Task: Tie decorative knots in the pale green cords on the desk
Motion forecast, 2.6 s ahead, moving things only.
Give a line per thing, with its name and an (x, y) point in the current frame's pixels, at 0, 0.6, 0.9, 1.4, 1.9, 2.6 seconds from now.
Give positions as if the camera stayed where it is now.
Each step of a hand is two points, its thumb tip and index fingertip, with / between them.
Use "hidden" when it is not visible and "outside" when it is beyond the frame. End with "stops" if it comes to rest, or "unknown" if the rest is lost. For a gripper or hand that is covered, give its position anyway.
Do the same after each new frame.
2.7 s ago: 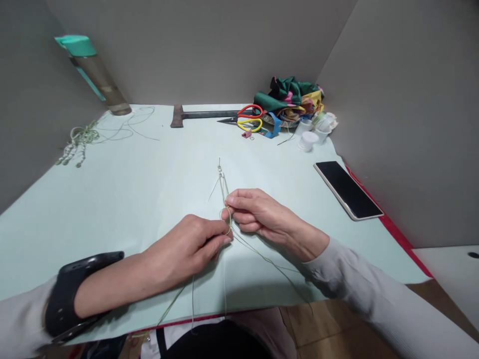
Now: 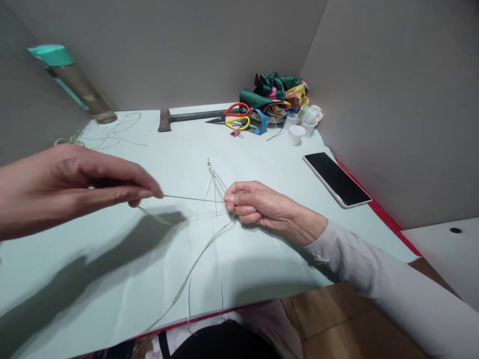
pale green and white knotting cords: (224, 202) (214, 197) (213, 195) (210, 193) (209, 190) (211, 188)
left hand: (146, 194)/(148, 192) (218, 196)/(215, 199) (213, 200)/(214, 208) (207, 197)/(209, 210) (201, 198)/(207, 213) (206, 194)/(216, 201)
right hand: (218, 193)/(223, 201) (202, 196)/(216, 202) (204, 202)/(219, 202) (258, 169)/(260, 180) (207, 205)/(209, 208) (218, 197)/(220, 212)

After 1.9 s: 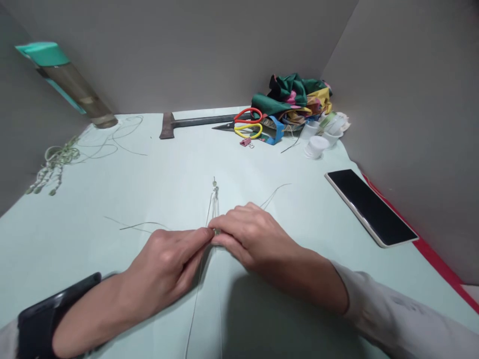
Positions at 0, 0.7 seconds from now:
left hand: (203, 238)/(211, 253) (210, 234)/(222, 241)
right hand: (210, 238)/(212, 241) (224, 230)/(227, 250)

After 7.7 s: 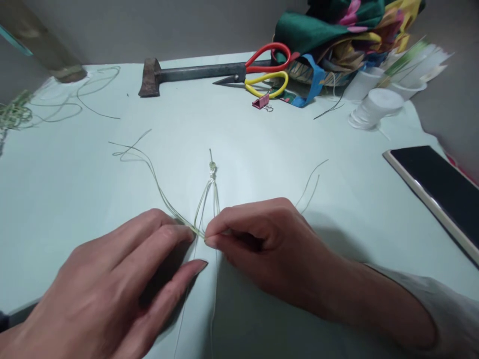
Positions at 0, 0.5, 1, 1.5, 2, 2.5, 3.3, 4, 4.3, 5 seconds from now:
pale green and white knotting cords: (204, 226) (204, 224) (205, 228) (201, 233) (203, 219) (208, 205) (209, 215) (211, 213) (214, 209) (214, 206)
right hand: (220, 241)/(217, 262) (207, 236)/(210, 263) (211, 247)/(209, 267) (210, 243)/(212, 267) (203, 245)/(201, 253) (214, 239)/(220, 262) (214, 231)/(217, 252) (218, 228)/(221, 247) (220, 229)/(224, 249) (217, 230)/(217, 250)

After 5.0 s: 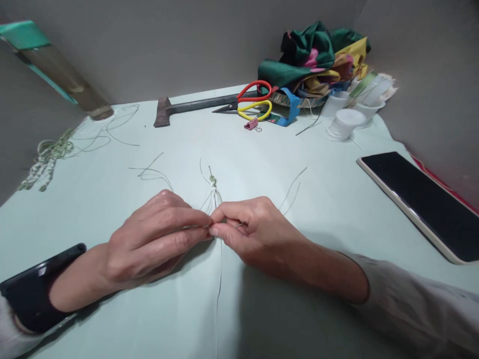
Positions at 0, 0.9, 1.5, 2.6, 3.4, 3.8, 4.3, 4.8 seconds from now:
pale green and white knotting cords: (213, 209) (211, 217) (206, 221) (211, 220) (206, 214) (208, 207) (211, 205) (209, 201)
left hand: (204, 233)/(210, 237) (208, 230)/(209, 245) (199, 233)/(189, 249) (193, 239)/(213, 243) (173, 197)/(183, 198) (188, 165)/(179, 164) (197, 161)/(191, 152) (181, 150)/(177, 145)
right hand: (217, 229)/(216, 243) (215, 229)/(213, 242) (214, 232)/(215, 247) (221, 237)/(224, 258) (227, 245)/(236, 262) (232, 244)/(240, 259) (235, 249)/(240, 259) (218, 243)/(232, 260)

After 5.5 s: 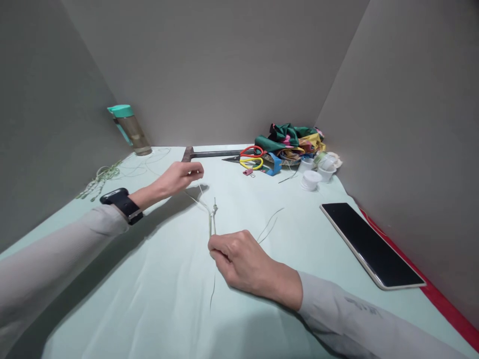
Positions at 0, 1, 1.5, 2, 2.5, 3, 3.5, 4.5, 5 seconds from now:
pale green and white knotting cords: (212, 219) (213, 224) (212, 223) (212, 223) (212, 226) (214, 228) (210, 230) (211, 233) (211, 234)
left hand: (206, 178)/(206, 172) (155, 262)/(165, 265) (208, 211)/(207, 217) (207, 248)/(209, 251) (199, 241)/(212, 255) (198, 243)/(211, 260) (200, 243)/(210, 261) (197, 242)/(209, 253) (198, 246)/(211, 256)
right hand: (200, 265)/(210, 259) (199, 262)/(209, 260) (216, 248)/(219, 264) (214, 249)/(218, 264) (214, 244)/(213, 256) (229, 206)/(229, 213) (235, 209)/(234, 216) (210, 296)/(194, 302) (235, 239)/(228, 243)

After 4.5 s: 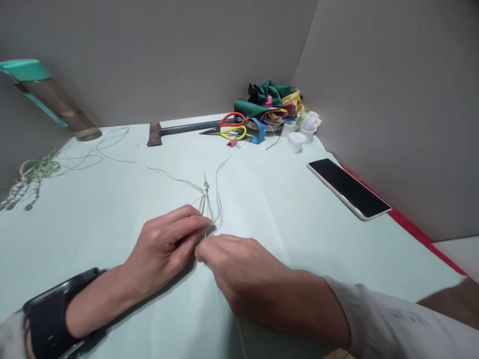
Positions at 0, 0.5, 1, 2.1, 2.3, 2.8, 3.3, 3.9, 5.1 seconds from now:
pale green and white knotting cords: (210, 211) (210, 211) (208, 207) (206, 207) (206, 206) (206, 202) (206, 205) stops
left hand: (197, 224)/(213, 231) (198, 228)/(215, 234) (202, 224)/(209, 236) (200, 222)/(210, 232) (201, 220)/(208, 232) (202, 218)/(206, 233) (202, 219)/(204, 232) (205, 220)/(212, 231) (207, 221)/(209, 236)
right hand: (224, 271)/(209, 282) (239, 210)/(234, 215) (227, 157)/(214, 176) (219, 203)/(213, 219) (216, 207)/(210, 221) (217, 208)/(210, 222) (218, 209)/(213, 216) (218, 208)/(213, 209) (227, 211)/(223, 222)

